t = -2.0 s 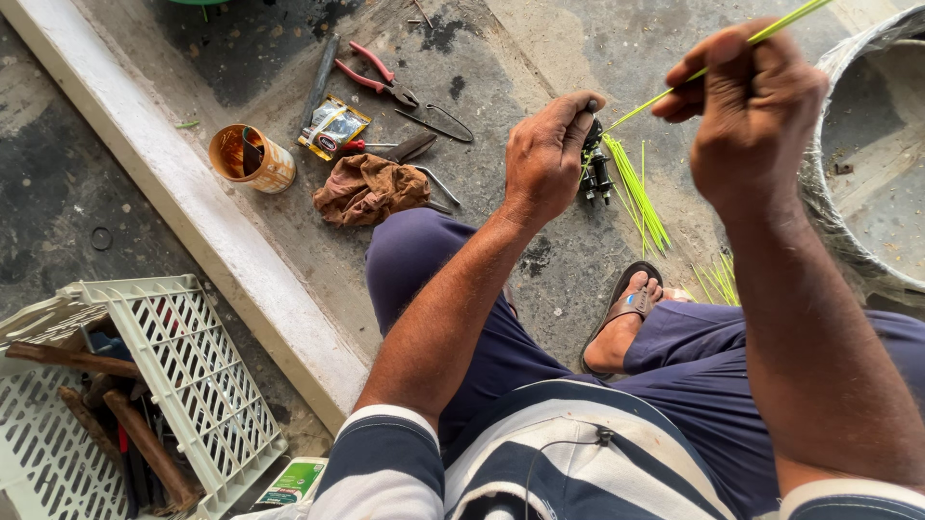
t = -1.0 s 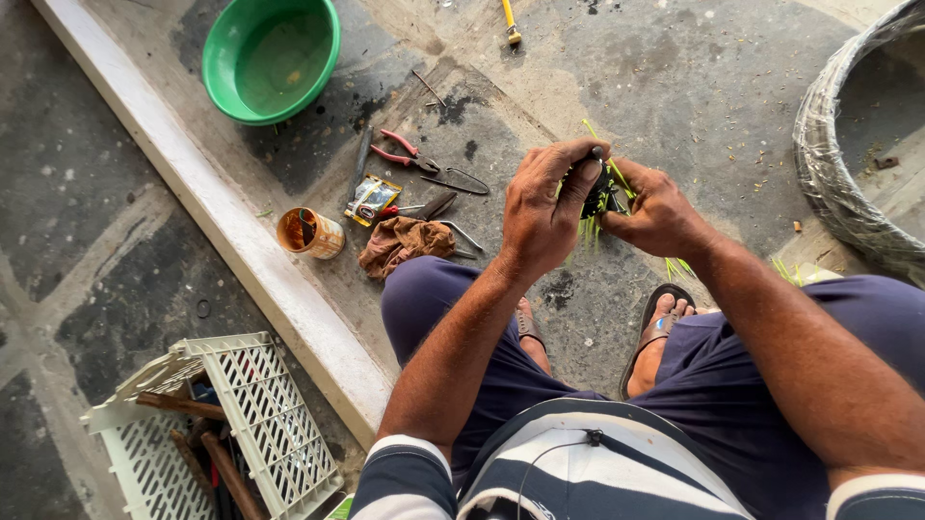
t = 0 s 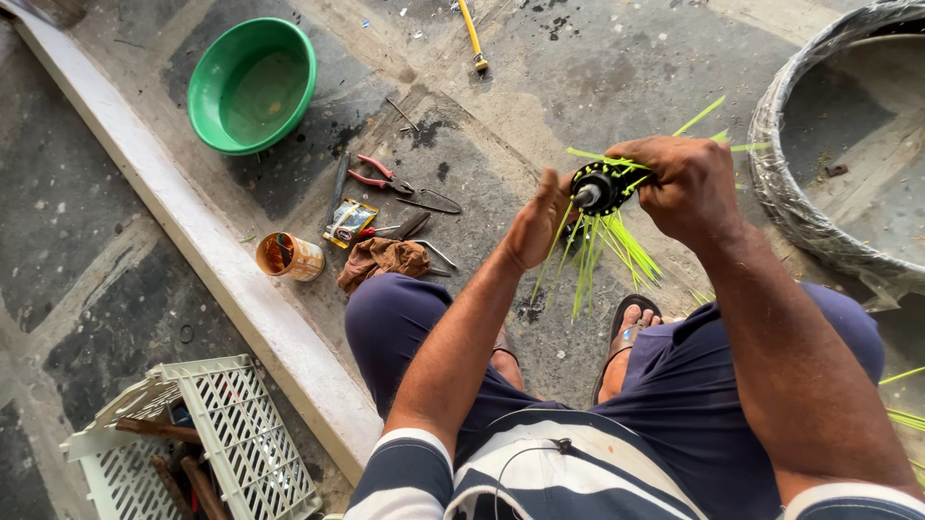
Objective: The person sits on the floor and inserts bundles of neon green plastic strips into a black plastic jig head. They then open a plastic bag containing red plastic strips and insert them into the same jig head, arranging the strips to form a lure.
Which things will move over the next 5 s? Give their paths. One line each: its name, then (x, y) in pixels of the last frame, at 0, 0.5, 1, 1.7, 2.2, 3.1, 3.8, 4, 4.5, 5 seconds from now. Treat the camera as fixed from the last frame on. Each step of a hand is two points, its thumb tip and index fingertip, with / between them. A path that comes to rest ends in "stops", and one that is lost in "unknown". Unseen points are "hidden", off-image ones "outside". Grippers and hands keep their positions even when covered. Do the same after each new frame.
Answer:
black wheel hub with neon green spokes: (597, 189) (608, 186) (616, 182) (609, 178) (620, 150) (507, 215) (519, 207) (520, 207) (513, 193) (478, 186)
single neon green spoke: (636, 165) (645, 166) (654, 162) (647, 164) (672, 158) (638, 150) (616, 135) (606, 137) hidden hidden
left hand: (546, 175)/(595, 171) (580, 203)/(607, 190) (586, 191)/(596, 179) (578, 178)/(633, 189) (583, 199)/(591, 220) (452, 198)/(447, 212) (463, 188)/(453, 198) (463, 186)/(454, 198) (450, 182)/(443, 193) (434, 183)/(403, 198)
right hand: (642, 155)/(610, 149) (646, 165)/(613, 152) (657, 158)/(625, 150) (642, 158)/(628, 151) (667, 151)/(639, 136) (628, 171)/(624, 166) (600, 141)/(618, 139) (594, 141)/(608, 137) (553, 164)/(559, 150) (659, 218)/(677, 212)

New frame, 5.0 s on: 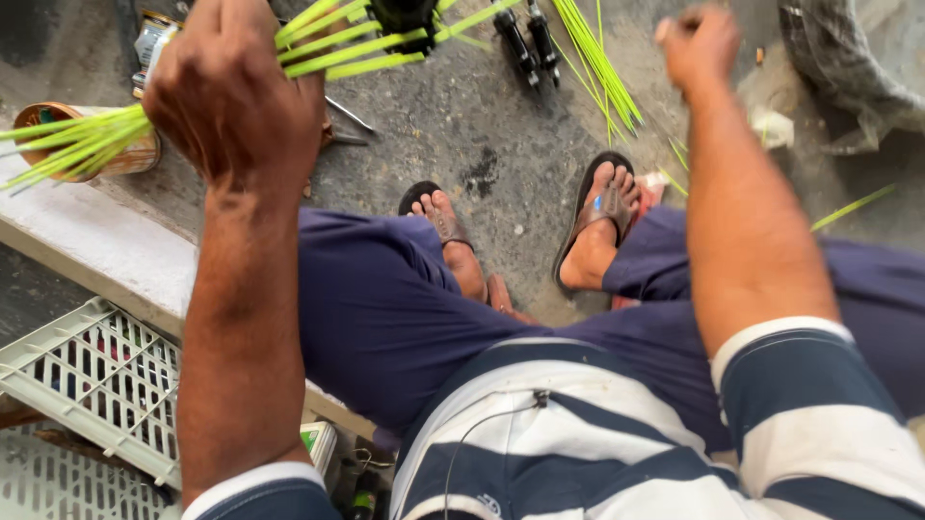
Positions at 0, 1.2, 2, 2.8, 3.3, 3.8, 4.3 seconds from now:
black wheel hub with neon green spokes: (405, 17) (408, 19) outside (452, 66) (476, 95) (467, 125) (462, 119)
bunch of neon green spokes: hidden (680, 70) (669, 66) outside (881, 68) (679, 158) (520, 179)
left hand: (320, 16)/(265, 53) (315, 18)/(270, 51) outside/(269, 12) (379, 46)/(332, 39) (414, 62)/(355, 51) (420, 74)/(364, 62) (409, 64)/(358, 60)
right hand: (643, 30)/(668, 20) (669, 56)/(676, 43) (639, 59)/(636, 56) (888, 11)/outside (849, 68)/(798, 44) (617, 160)/(587, 137) (491, 179)/(478, 153)

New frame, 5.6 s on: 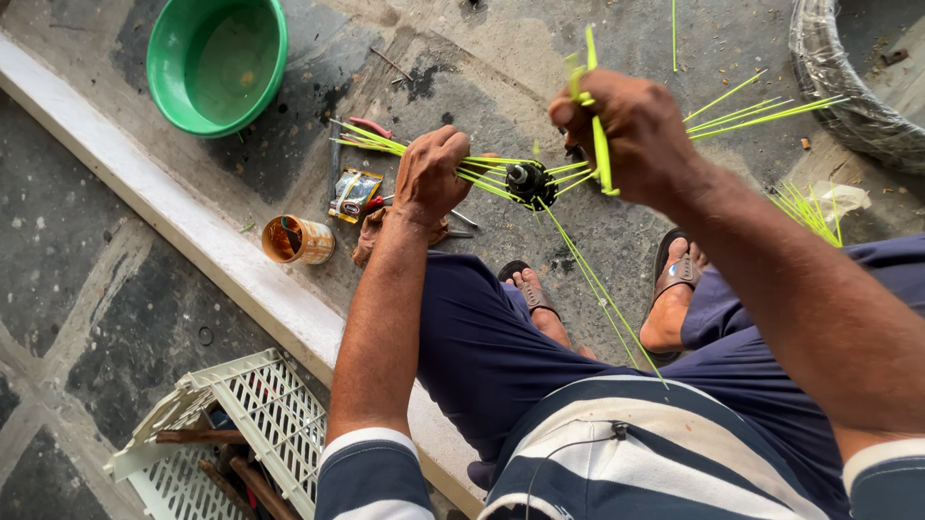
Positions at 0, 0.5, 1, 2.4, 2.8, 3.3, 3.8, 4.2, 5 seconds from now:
black wheel hub with neon green spokes: (529, 182) (531, 181) (531, 172) (535, 169) (536, 166) (534, 164) (536, 166) (536, 164) (538, 155)
bunch of neon green spokes: (593, 116) (594, 117) (639, 89) (622, 95) (579, 118) (682, 58) (627, 128) (608, 124) (681, 120)
left hand: (494, 157)/(455, 162) (495, 154)/(456, 159) (493, 149)/(455, 155) (496, 146)/(459, 153) (496, 145)/(460, 151) (491, 142)/(456, 150) (495, 142)/(459, 150) stops
right hand: (555, 115)/(560, 126) (548, 118)/(555, 137) (584, 81)/(584, 95) (569, 80)/(573, 103) (531, 110)/(536, 121) (635, 84)/(613, 86) (590, 126)/(589, 135) (568, 124)/(571, 131) (635, 117)/(626, 138)

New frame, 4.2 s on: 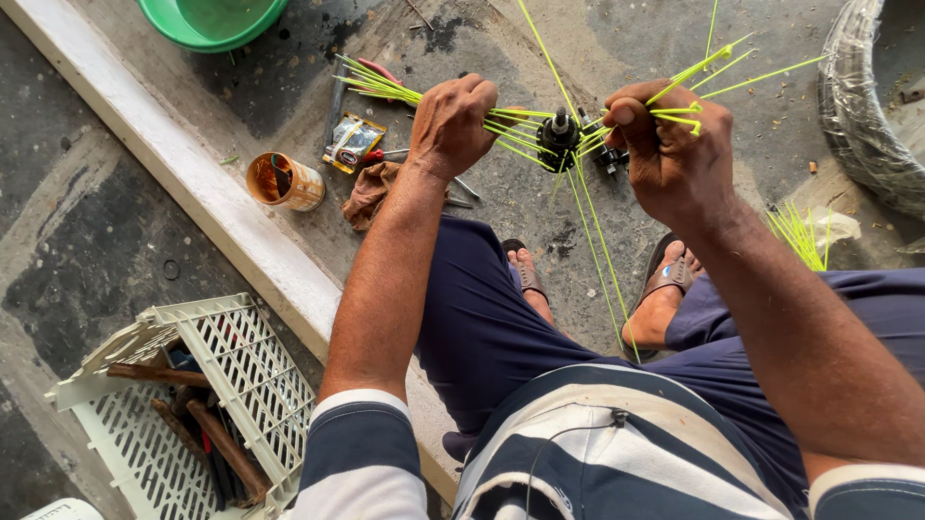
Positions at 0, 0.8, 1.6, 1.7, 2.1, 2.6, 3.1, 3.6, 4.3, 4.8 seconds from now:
black wheel hub with neon green spokes: (558, 142) (562, 132) (561, 129) (562, 125) (561, 125) (564, 123) (561, 118) (600, 130) (678, 121) (671, 84)
bunch of neon green spokes: (658, 108) (736, 117) (706, 115) (744, 109) (729, 137) (648, 128) hidden hidden hidden hidden
left hand: (519, 111)/(479, 111) (523, 104)/(482, 108) (522, 101)/(482, 104) (521, 99)/(483, 103) (518, 99)/(485, 101) (519, 99)/(488, 100) (522, 93)/(487, 97) (580, 73)/(556, 74) (738, 22)/(676, 20) outside
right hand: (617, 102)/(615, 110) (691, 105)/(670, 127) (669, 94)/(658, 101) (706, 95)/(690, 94) (670, 127)/(657, 122) (605, 120)/(598, 119) (634, 154)/(639, 102) (747, 77)/(764, 52) (787, 70)/(680, 38) (662, 192)/(612, 161)

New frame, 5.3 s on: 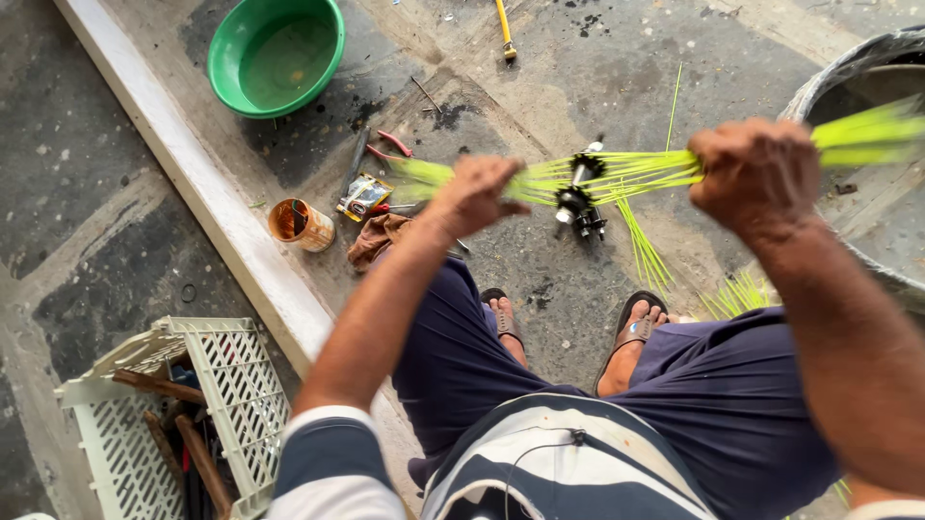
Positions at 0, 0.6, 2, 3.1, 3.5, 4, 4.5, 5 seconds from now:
black wheel hub with neon green spokes: (580, 185) (558, 194) (523, 203) (524, 200) (525, 201) (522, 192) (520, 185) (526, 192)
bunch of neon green spokes: (640, 241) (640, 241) (638, 237) (642, 244) (681, 172) (691, 164) (701, 113) (613, 120)
left hand: (531, 212)/(522, 166) (589, 214)/(582, 179) (540, 149)/(522, 173) (540, 149)/(523, 173) (541, 147)/(523, 169) (534, 136)/(516, 169) (508, 122)/(507, 153) (508, 128)/(518, 156)
right hand: (703, 144)/(710, 169) (622, 149)/(639, 148) (636, 247)/(644, 249) (642, 251)/(647, 246) (673, 188)/(673, 180) (673, 170)/(668, 166) (691, 117)/(686, 121) (608, 124)/(599, 134)

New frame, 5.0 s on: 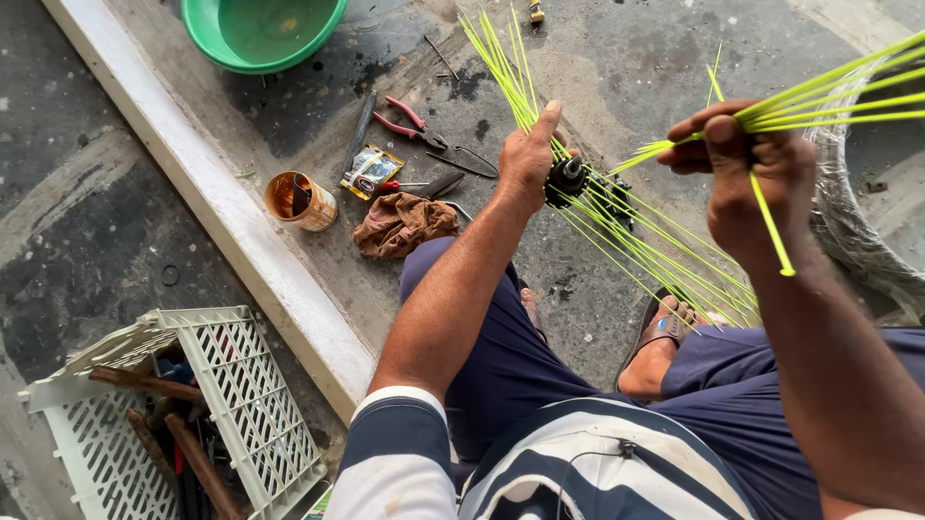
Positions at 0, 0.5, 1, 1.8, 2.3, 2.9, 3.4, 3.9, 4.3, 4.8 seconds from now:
black wheel hub with neon green spokes: (565, 179) (568, 180) (570, 181) (567, 178) (568, 169) (570, 172) (572, 162) (571, 156) stops
bunch of neon green spokes: (759, 118) (697, 113) (579, 136) (655, 129) (743, 134) (622, 94) (730, 153) (734, 144) (682, 122) (673, 117)
left hand: (552, 106)/(559, 138) (556, 105)/(563, 136) (557, 104)/(571, 129) (553, 101)/(563, 137) (545, 95)/(555, 123) (545, 98)/(554, 126) (538, 92)/(551, 121) (531, 93)/(544, 120) (534, 93)/(547, 121) (523, 90)/(541, 116)
right hand: (717, 117)/(697, 127) (656, 112)/(643, 125) (595, 149)/(600, 154) (620, 141)/(613, 150) (723, 127)/(704, 141) (622, 116)/(622, 120) (684, 148)/(675, 166) (704, 143)/(682, 156) (644, 124)/(637, 146) (635, 114)/(630, 125)

